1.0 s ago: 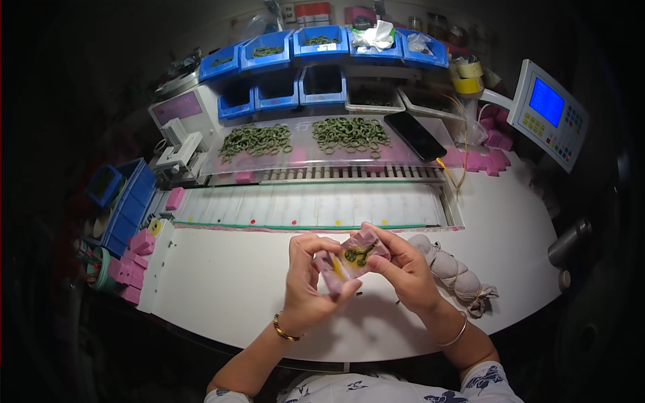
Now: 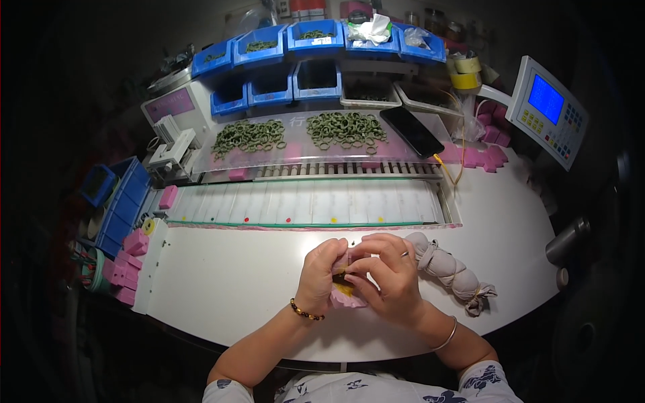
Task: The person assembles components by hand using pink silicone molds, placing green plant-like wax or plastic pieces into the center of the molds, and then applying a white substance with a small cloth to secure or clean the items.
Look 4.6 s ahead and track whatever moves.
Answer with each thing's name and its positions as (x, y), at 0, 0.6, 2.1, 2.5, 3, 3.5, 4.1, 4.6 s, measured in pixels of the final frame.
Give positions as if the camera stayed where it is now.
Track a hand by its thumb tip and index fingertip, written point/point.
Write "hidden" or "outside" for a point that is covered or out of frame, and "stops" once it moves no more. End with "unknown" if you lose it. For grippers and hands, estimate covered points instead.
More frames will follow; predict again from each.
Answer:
pink silicone mold: (347, 284) (347, 295) (349, 292) (343, 270) (342, 278) (345, 289) (341, 298) (294, 252)
green wax piece: (341, 273) (358, 249) (446, 90) hidden hidden hidden hidden hidden
tied white cloth pouch: (448, 269) (448, 269) (448, 269) (445, 267) (445, 242) (388, 295) (389, 313) (403, 293)
left hand: (337, 242)/(349, 252) (351, 253)/(364, 261) (355, 256)/(366, 260) (331, 234)/(352, 243) (317, 243)/(353, 246) (320, 244)/(349, 236) (325, 263)/(342, 242) (263, 232)/(295, 225)
right hand: (353, 277)/(355, 268) (373, 272)/(368, 266) (464, 111)/(461, 111) (433, 284)/(426, 250) (442, 246)/(438, 211) (386, 302)/(366, 275) (396, 315)/(367, 292) (408, 302)/(387, 276)

